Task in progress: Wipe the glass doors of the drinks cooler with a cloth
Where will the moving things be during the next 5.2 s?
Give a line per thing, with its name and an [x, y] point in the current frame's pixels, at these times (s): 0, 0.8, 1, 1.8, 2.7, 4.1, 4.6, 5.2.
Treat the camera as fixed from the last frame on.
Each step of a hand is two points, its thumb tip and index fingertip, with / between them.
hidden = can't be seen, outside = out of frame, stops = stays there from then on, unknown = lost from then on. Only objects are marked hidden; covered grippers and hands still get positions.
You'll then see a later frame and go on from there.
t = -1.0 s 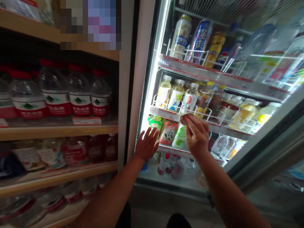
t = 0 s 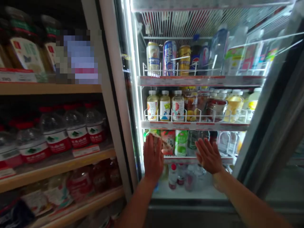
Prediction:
small pale cleaning cloth: [160, 141] [172, 134] [174, 127] [184, 133] [158, 140] [146, 151] [149, 137] [169, 133]
left hand: [158, 149]/[161, 137] [172, 144]/[180, 136] [177, 141]/[185, 134] [183, 145]/[192, 138] [159, 152]/[167, 144] [150, 164]/[154, 154] [155, 152]/[158, 141] [170, 142]/[177, 131]

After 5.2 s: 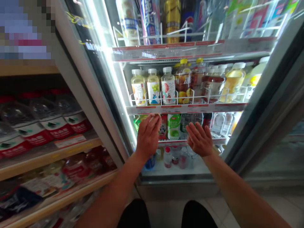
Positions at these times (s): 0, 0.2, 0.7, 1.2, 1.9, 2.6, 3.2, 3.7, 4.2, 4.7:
small pale cleaning cloth: [154, 119] [145, 102] [158, 107] [174, 117] [144, 118] [142, 128] [150, 139] [168, 136] [164, 140] [157, 153]
left hand: [156, 129]/[162, 116] [153, 121]/[156, 107] [160, 120]/[166, 106] [168, 125]/[178, 114] [151, 132]/[153, 121] [149, 142]/[151, 131] [152, 149]/[155, 139] [170, 152]/[169, 139] [145, 145]/[144, 137] [145, 146]/[143, 137]
right hand: [189, 136]/[186, 127] [189, 136]/[187, 127] [188, 136]/[187, 127] [188, 135]/[187, 127] [189, 135]/[188, 127] [189, 136]/[187, 127] [189, 136]/[187, 127] [175, 150]/[171, 140] [173, 150]/[162, 145] [160, 162]/[151, 158]

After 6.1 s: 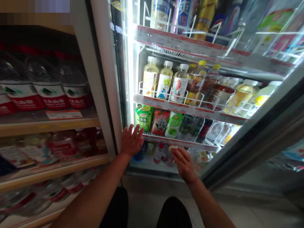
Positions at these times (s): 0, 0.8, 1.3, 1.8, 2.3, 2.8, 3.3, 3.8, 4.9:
small pale cleaning cloth: [175, 151] [211, 157] [223, 152] [210, 129] [169, 117] [136, 116] [146, 100] [190, 105] [241, 127]
right hand: [180, 157]/[174, 151] [208, 157]/[212, 150] [219, 151]/[226, 143] [199, 136]/[211, 126] [167, 133]/[165, 123] [139, 126]/[130, 114] [152, 116]/[142, 102] [186, 120]/[187, 109] [232, 131]/[246, 123]

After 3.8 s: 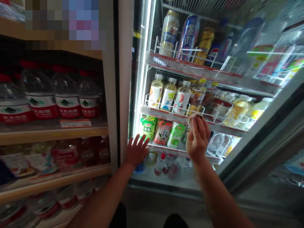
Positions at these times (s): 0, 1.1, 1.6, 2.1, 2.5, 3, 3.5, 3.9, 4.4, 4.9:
small pale cleaning cloth: [195, 118] [241, 140] [231, 121] [175, 116] [147, 124] [164, 98] [209, 109] [239, 127] [242, 151] [220, 139]
right hand: [191, 132]/[192, 122] [233, 144]/[246, 136] [224, 129]/[232, 117] [177, 124]/[172, 113] [147, 133]/[139, 121] [164, 113]/[159, 98] [206, 121]/[207, 108] [230, 135]/[238, 124] [235, 152]/[247, 144] [210, 149]/[217, 140]

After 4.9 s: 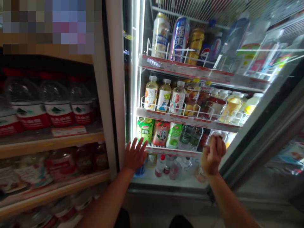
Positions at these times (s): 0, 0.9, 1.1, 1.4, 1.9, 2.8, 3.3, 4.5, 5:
small pale cleaning cloth: [216, 136] [156, 158] [165, 148] [180, 154] [228, 149] [202, 162] [172, 161] [153, 141] [178, 128]
right hand: [207, 146]/[213, 137] [157, 164]/[148, 160] [163, 159]/[156, 152] [180, 160]/[175, 152] [218, 154]/[229, 146] [192, 167]/[201, 160] [171, 169]/[165, 163] [152, 146]/[145, 137] [174, 139]/[172, 129]

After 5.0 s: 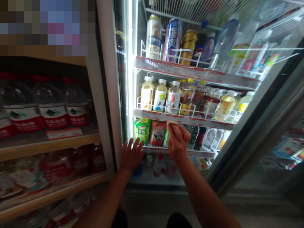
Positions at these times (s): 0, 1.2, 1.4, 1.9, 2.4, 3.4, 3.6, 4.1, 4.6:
small pale cleaning cloth: [174, 128] [211, 124] [196, 118] [155, 127] [155, 140] [160, 96] [181, 128] [157, 62] [191, 120]
left hand: [142, 149]/[143, 142] [142, 149]/[143, 142] [142, 150]/[143, 142] [144, 152]/[143, 143] [156, 151]/[158, 140] [161, 108]/[166, 92] [175, 137]/[190, 131] [161, 79]/[159, 57] [181, 127]/[193, 125]
right hand: [170, 139]/[168, 129] [207, 132]/[210, 119] [192, 129]/[193, 116] [152, 139]/[148, 124] [179, 142]/[180, 130] [187, 143]/[185, 135] [188, 143]/[185, 135] [211, 138]/[215, 127] [210, 138]/[215, 128]

